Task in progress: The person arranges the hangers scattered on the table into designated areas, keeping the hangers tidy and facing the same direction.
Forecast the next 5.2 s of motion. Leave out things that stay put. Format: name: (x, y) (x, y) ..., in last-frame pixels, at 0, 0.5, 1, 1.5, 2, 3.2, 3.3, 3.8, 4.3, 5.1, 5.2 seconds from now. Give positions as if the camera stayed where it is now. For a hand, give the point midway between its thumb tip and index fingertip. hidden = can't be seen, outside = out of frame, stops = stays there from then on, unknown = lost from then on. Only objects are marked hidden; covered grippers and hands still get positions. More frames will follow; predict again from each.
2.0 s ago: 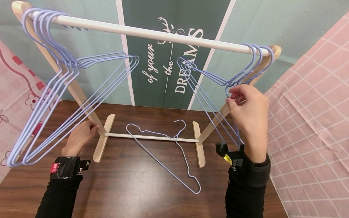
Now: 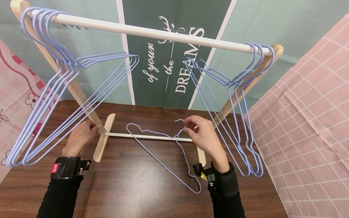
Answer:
light blue wire hanger: (168, 154) (168, 154) (168, 154) (169, 153) (168, 153) (167, 154) (166, 154) (165, 153) (162, 151) (165, 143) (165, 142)
right hand: (188, 127) (183, 132) (182, 136) (183, 141) (182, 145) (182, 146) (181, 146) (179, 144) (177, 143) (175, 141) (175, 140)

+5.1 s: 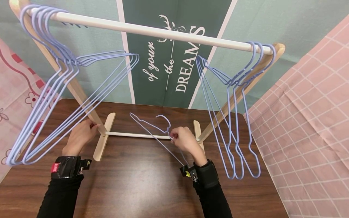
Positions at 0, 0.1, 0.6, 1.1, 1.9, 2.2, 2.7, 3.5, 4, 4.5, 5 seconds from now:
light blue wire hanger: (165, 142) (165, 141) (172, 136) (177, 134) (180, 131) (184, 128) (191, 117) (206, 102) (214, 92) (215, 97) (213, 100)
right hand: (175, 141) (176, 140) (181, 136) (188, 135) (192, 132) (196, 128) (205, 117) (225, 104) (235, 93) (234, 93) (232, 94)

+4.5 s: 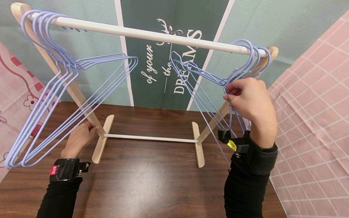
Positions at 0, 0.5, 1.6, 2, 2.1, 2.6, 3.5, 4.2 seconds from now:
right hand: (231, 95) (229, 95) (233, 95) (231, 98) (229, 100) (219, 109) (197, 126) unknown

